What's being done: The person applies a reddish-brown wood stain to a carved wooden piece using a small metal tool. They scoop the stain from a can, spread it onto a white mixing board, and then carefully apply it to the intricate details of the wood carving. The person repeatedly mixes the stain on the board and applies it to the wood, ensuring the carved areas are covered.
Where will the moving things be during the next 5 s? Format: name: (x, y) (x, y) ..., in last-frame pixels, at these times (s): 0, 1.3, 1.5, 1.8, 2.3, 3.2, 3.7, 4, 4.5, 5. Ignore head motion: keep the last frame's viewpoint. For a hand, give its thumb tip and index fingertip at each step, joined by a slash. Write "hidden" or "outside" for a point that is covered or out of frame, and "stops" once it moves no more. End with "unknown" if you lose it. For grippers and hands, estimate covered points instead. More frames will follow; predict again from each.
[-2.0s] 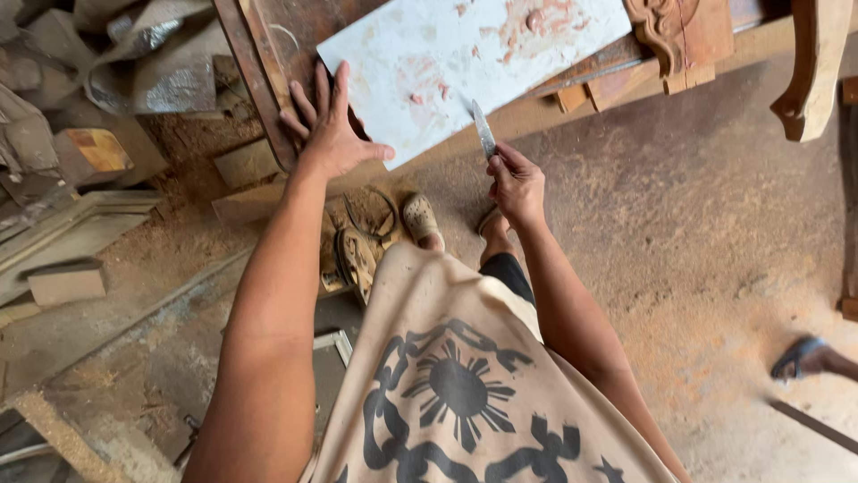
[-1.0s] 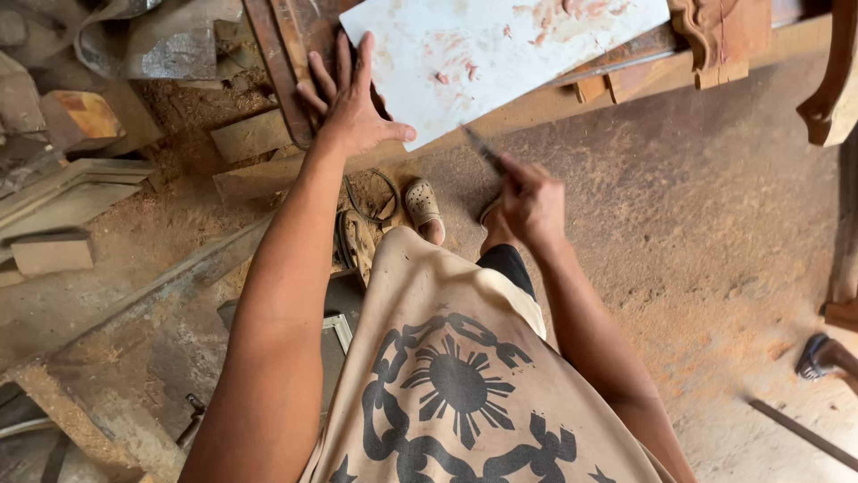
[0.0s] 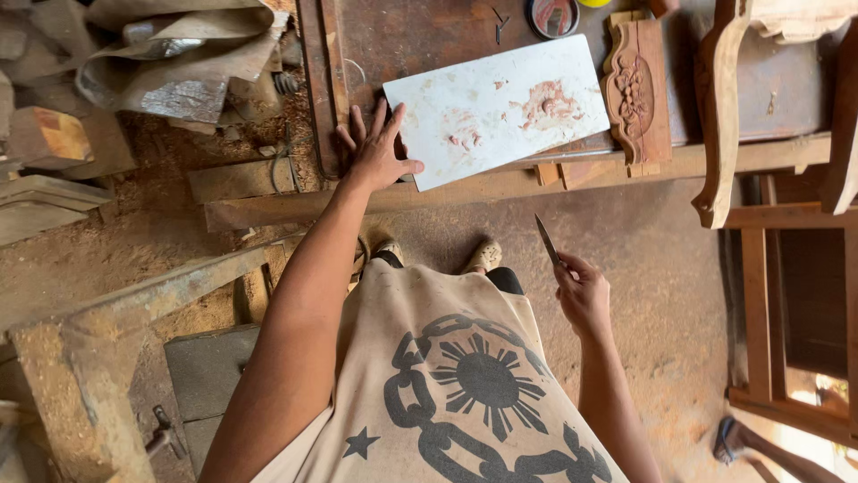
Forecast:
white rectangular mixing board: (495, 113) (342, 164) (364, 114) (397, 127) stops
small metal knife: (551, 250) (582, 178) (607, 176) (623, 205) (618, 243) (563, 181) (585, 188) (590, 187) (598, 160) (561, 153)
blue can of reddish-brown paste: hidden outside outside outside outside (524, 141) (543, 158) (555, 155) (544, 133) (540, 134)
left hand: (419, 175)/(397, 109) (393, 268)/(372, 257) (440, 228)/(443, 222) (473, 105)/(451, 54) outside (528, 188)/(565, 127) (558, 202)/(594, 136) (579, 200)/(608, 132) (568, 175)/(540, 86) (382, 216)/(373, 199)
right hand: (557, 264)/(557, 252) (601, 194)/(591, 185) (620, 192)/(614, 183) (630, 231)/(624, 223) (622, 263)/(620, 255) (586, 188)/(570, 182) (605, 194)/(593, 186) (598, 184)/(591, 178) (613, 174)/(613, 169) (569, 176)/(562, 173)

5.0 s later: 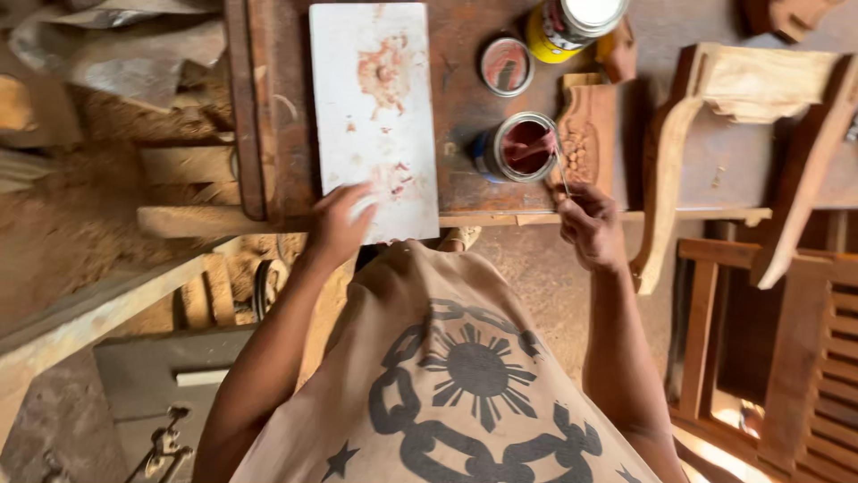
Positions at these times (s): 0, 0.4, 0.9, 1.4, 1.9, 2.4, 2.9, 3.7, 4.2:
small metal knife: (562, 174) (586, 183) (597, 177) (554, 196) (452, 216) (460, 203) (462, 206) (584, 250) (632, 267)
blue can of reddish-brown paste: (516, 148) (516, 148) (516, 148) (516, 148) (516, 148) (516, 148) (516, 148) (516, 148) (553, 143)
left hand: (375, 205)/(369, 186) (351, 229)/(340, 215) (359, 245)/(353, 229) (363, 257)/(352, 239) (358, 272)/(356, 258) (352, 260)/(349, 246) (358, 254)/(353, 239) (461, 173)/(464, 142) (553, 187)/(566, 92)
right hand: (565, 199)/(559, 194) (588, 205)/(583, 183) (600, 197)/(592, 182) (569, 218)/(559, 203) (466, 226)/(460, 216) (479, 210)/(467, 203) (484, 218)/(463, 204) (592, 272)/(594, 253) (632, 292)/(635, 279)

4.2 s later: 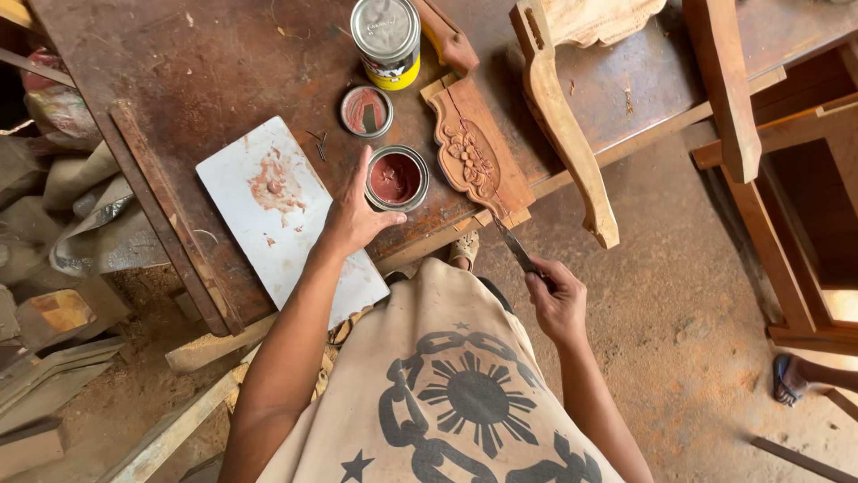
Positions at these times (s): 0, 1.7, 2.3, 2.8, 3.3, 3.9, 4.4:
small metal knife: (519, 252) (549, 236) (502, 238) (535, 268) (547, 236) (573, 223) (596, 228)
blue can of reddish-brown paste: (395, 180) (412, 161) (412, 161) (412, 161) (412, 161) (389, 139) (273, 54)
round metal lid with red residue: (366, 111) (386, 87) (337, 119) (332, 68) (399, 150) (378, 124) (265, 42)
left hand: (404, 219)/(364, 144) (390, 118)/(379, 65) (338, 150)/(344, 148) (358, 95)/(327, 57) (406, 174)/(398, 113) (395, 153)/(378, 102) (388, 42)/outside
right hand: (530, 275)/(527, 262) (563, 255)/(562, 246) (518, 256)/(517, 245) (548, 288)/(550, 282) (563, 259)/(562, 253) (587, 246)/(585, 238) (608, 252)/(606, 245)

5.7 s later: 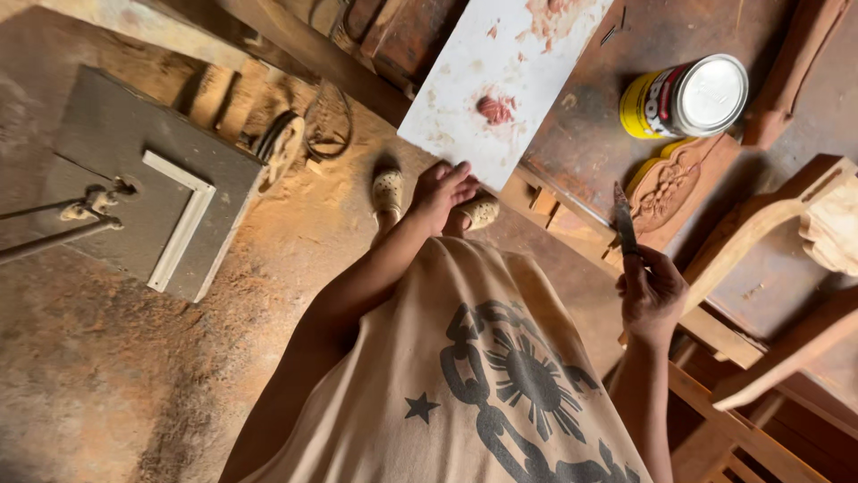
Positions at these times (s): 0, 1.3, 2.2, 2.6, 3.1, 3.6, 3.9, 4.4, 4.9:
white rectangular mixing board: (516, 56) (512, 104) (501, 100) (506, 99) (509, 103) (512, 93) stops
small metal knife: (626, 228) (528, 225) (535, 191) (542, 213) (556, 225) (546, 226) (494, 208) (503, 192) (482, 215)
left hand: (468, 168)/(467, 173) (448, 199)/(457, 201) (433, 197)/(443, 191) (432, 191)/(439, 185) (435, 194)/(443, 187) (440, 192)/(448, 183) (448, 193)/(457, 185) (448, 187)/(457, 181) (448, 188)/(454, 189)
right hand: (635, 259)/(633, 253) (542, 247)/(543, 225) (544, 214)/(539, 218) (552, 231)/(550, 214) (557, 235)/(562, 203) (550, 243)/(549, 219) (519, 228)/(512, 206) (528, 226)/(524, 208) (509, 241)/(506, 218)

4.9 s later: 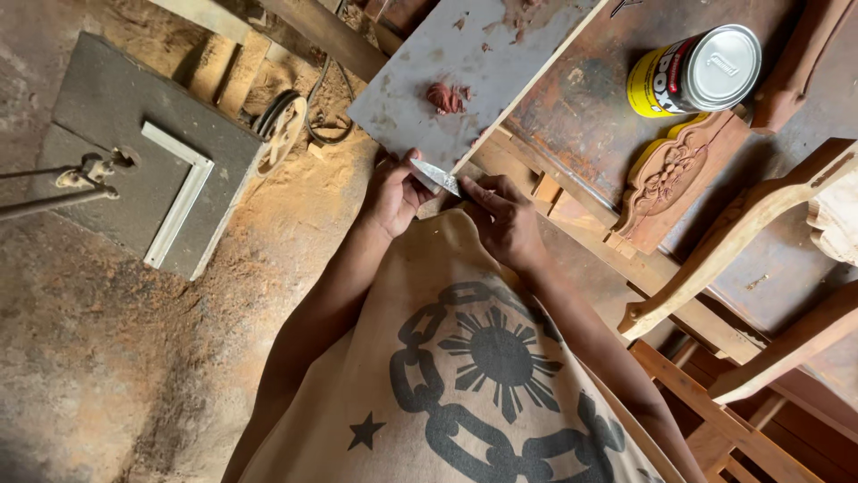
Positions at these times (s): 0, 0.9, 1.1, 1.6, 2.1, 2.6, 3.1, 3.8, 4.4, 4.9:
white rectangular mixing board: (483, 48) (482, 48) (482, 41) (477, 51) (483, 61) (471, 76) (464, 75) (479, 62) (489, 46) (473, 58)
small metal knife: (442, 178) (478, 183) (460, 169) (500, 189) (493, 193) (494, 196) (502, 156) (488, 168) (499, 200) (593, 211)
right hand: (471, 206)/(468, 181) (505, 216)/(497, 188) (495, 200)/(481, 172) (539, 197)/(512, 189) (522, 201)/(510, 188) (526, 194)/(510, 181) (540, 179)/(518, 159) (501, 207)/(503, 175) (517, 225)/(512, 210) (607, 236)/(601, 225)

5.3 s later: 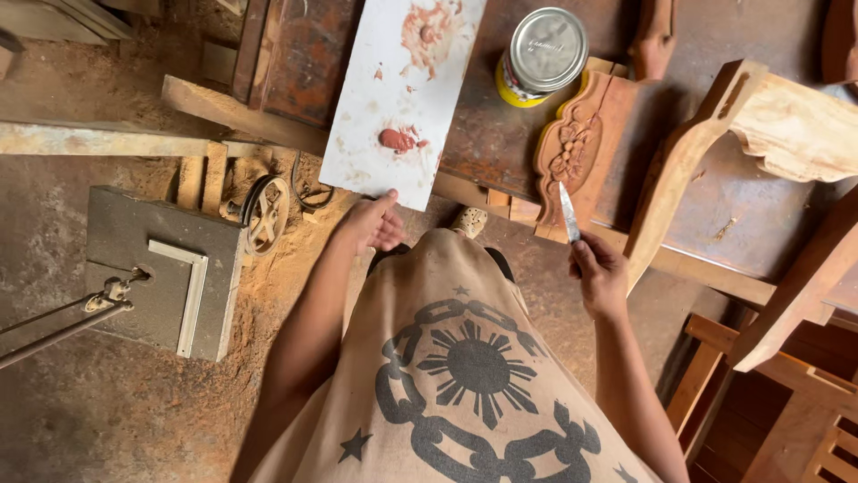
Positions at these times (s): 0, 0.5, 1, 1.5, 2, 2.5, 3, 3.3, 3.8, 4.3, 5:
white rectangular mixing board: (405, 81) (386, 92) stops
small metal knife: (570, 219) (605, 220) (587, 187) (555, 135) (567, 166) (557, 166) (536, 174) (537, 165) (531, 152) (506, 160) (531, 161)
yellow epoxy can: (538, 62) (537, 63) (511, 109) (516, 131) (533, 132) (532, 130) (533, 132) (515, 127) (493, 134) stops
round silver embossed lid: (548, 48) (555, 51) (504, 69) (496, 130) (525, 139) (526, 141) (526, 142) (494, 135) (423, 174) (413, 196) (426, 241)
left hand: (397, 196)/(400, 209) (538, 100)/(570, 17) (504, 123)/(496, 32) (500, 167)/(500, 92) (518, 173)/(534, 102) (517, 177)/(547, 106) (518, 182)/(535, 105) (496, 175)/(493, 93) (443, 205)/(427, 132) (438, 228)/(418, 157) (451, 269)/(441, 200)
right hand: (581, 246)/(575, 237) (612, 243)/(605, 235) (609, 219)/(602, 195) (578, 155)/(571, 142) (589, 169)/(565, 164) (577, 179)/(564, 162) (550, 187)/(550, 181) (550, 180)/(554, 176) (528, 179)/(533, 159) (519, 186)/(517, 166) (535, 187)/(531, 170)

